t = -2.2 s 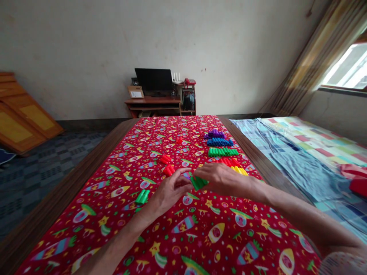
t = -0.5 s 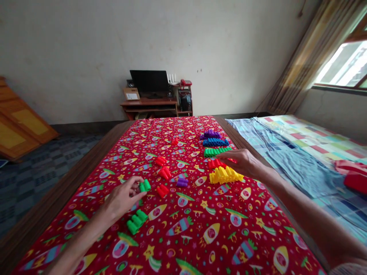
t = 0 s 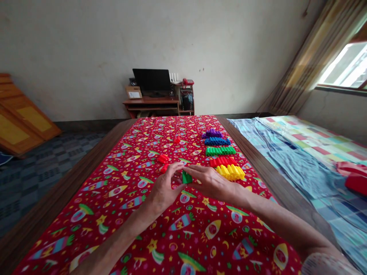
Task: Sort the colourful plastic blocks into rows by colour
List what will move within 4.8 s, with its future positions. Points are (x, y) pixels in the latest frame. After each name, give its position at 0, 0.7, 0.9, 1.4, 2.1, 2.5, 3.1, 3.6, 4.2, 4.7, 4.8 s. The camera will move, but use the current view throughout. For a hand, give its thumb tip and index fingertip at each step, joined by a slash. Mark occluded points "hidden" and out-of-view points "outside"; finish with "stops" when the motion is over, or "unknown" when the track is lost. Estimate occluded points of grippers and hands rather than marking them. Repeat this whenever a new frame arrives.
green plastic block: (187, 177) (231, 145) (229, 148) hidden hidden hidden hidden hidden hidden hidden hidden
green plastic block: (140, 216) (141, 216) (143, 211) (173, 170) (215, 144) (219, 148) hidden hidden hidden hidden hidden
red plastic block: (168, 170) (168, 170) (168, 170) hidden hidden hidden (168, 170) (171, 172) (178, 163) (185, 164) (197, 154)
left hand: (186, 182)/(183, 165) (138, 224)/(145, 206) (141, 219)/(147, 203) (172, 176)/(170, 162) (175, 164)/(178, 159) (171, 163)/(176, 161) (159, 167)/(164, 159) (165, 172)/(169, 168) (178, 166)/(175, 165) (183, 168)/(180, 170) (181, 167)/(181, 169)
right hand: (187, 187)/(179, 175) (233, 148)/(230, 142) (230, 150)/(226, 146) (214, 147)/(209, 142) (215, 148)/(210, 143) (220, 151)/(215, 146) (182, 167)/(180, 167) (177, 168)/(166, 166) (184, 166)/(173, 159) (189, 166)/(186, 163) (200, 160)/(197, 156)

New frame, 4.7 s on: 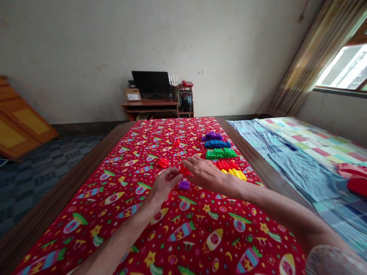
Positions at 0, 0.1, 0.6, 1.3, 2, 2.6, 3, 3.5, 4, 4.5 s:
red plastic block: (185, 170) (197, 159) (231, 162) hidden hidden hidden hidden hidden hidden hidden
red plastic block: hidden hidden hidden (169, 179) (167, 177) (175, 178) (214, 163) (217, 164) hidden hidden
left hand: (183, 174)/(179, 175) (181, 173)/(180, 175) (176, 175)/(179, 175) (167, 183)/(172, 174) (170, 181)/(172, 174) (176, 174)/(173, 163) (172, 169)/(174, 167) (171, 170)/(174, 169) (157, 167)/(161, 164) (153, 171)/(160, 166)
right hand: (189, 172)/(186, 169) (201, 165)/(197, 161) (234, 166)/(229, 163) (188, 183)/(183, 182) (169, 181)/(169, 172) (177, 182)/(172, 178) (217, 162)/(208, 156) (219, 167)/(210, 160) (171, 202)/(166, 202) (167, 200)/(170, 199)

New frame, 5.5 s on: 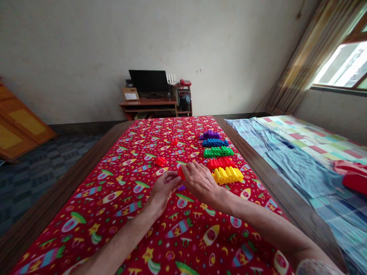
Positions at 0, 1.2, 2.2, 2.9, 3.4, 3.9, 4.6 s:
red plastic block: (182, 173) (227, 153) hidden hidden hidden hidden hidden
red plastic block: (161, 162) (162, 163) (187, 170) (228, 153) (225, 160) hidden hidden
red plastic block: (174, 142) (174, 142) (174, 142) (174, 142) (174, 142) (174, 142) (168, 147)
left hand: (182, 177)/(177, 176) (161, 166)/(166, 160) (187, 174)/(184, 170) (184, 175)/(184, 172) (183, 177)/(184, 176) (166, 170)/(168, 169) (160, 166)/(160, 160)
right hand: (184, 180)/(182, 176) (223, 154)/(219, 152) (188, 174)/(181, 166) (227, 159)/(220, 148) (229, 165)/(221, 155) (196, 143)/(193, 142) (174, 148)/(177, 150)

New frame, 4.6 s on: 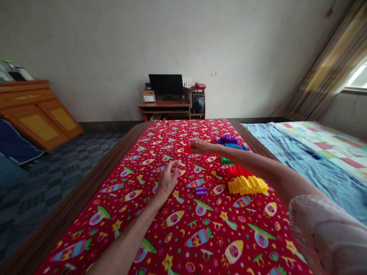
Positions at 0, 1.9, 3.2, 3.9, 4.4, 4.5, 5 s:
red plastic block: (188, 149) (245, 168) hidden hidden hidden hidden hidden
purple plastic block: (201, 192) (201, 192) (206, 181) (235, 132) (232, 136) (232, 136) hidden
left hand: (180, 168)/(179, 162) (202, 183)/(203, 180) (205, 181)/(203, 188) (199, 178)/(200, 179) (197, 180)/(200, 181) stops
right hand: (192, 150)/(195, 153) (237, 170)/(236, 165) (208, 176)/(205, 179) (234, 135)/(233, 134) (234, 138)/(231, 137) (234, 138)/(230, 137) (238, 132)/(236, 129)

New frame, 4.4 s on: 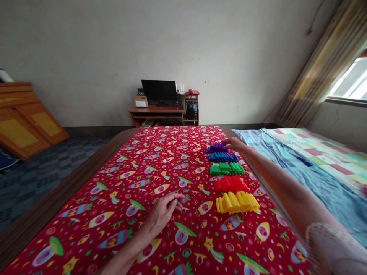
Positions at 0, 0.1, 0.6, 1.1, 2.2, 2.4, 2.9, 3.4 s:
left hand: (180, 200)/(184, 200) (180, 200)/(184, 200) (180, 200)/(185, 201) (179, 202)/(185, 202) (159, 229)/(169, 228) stops
right hand: (224, 147)/(221, 146) (225, 147)/(221, 146) (228, 141)/(226, 138) (182, 266)/outside outside outside outside outside

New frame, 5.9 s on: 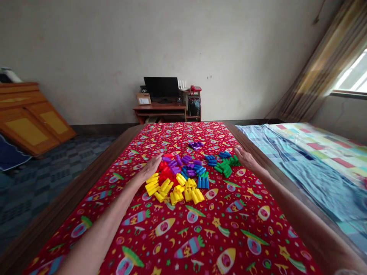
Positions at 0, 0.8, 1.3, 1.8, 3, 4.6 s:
bunch of colourful plastic blocks: (186, 172) (186, 177) (175, 181) (166, 180) (153, 178) (154, 184)
left hand: (162, 156)/(164, 153) (195, 201)/(200, 187) (148, 172)/(147, 164) (168, 191)/(168, 171) (122, 180)/(122, 167) (136, 177)/(138, 162)
right hand: (233, 148)/(230, 147) (193, 139)/(194, 140) (180, 161)/(174, 156) (178, 173)/(172, 168) (204, 182)/(199, 165) (154, 150)/(155, 148)

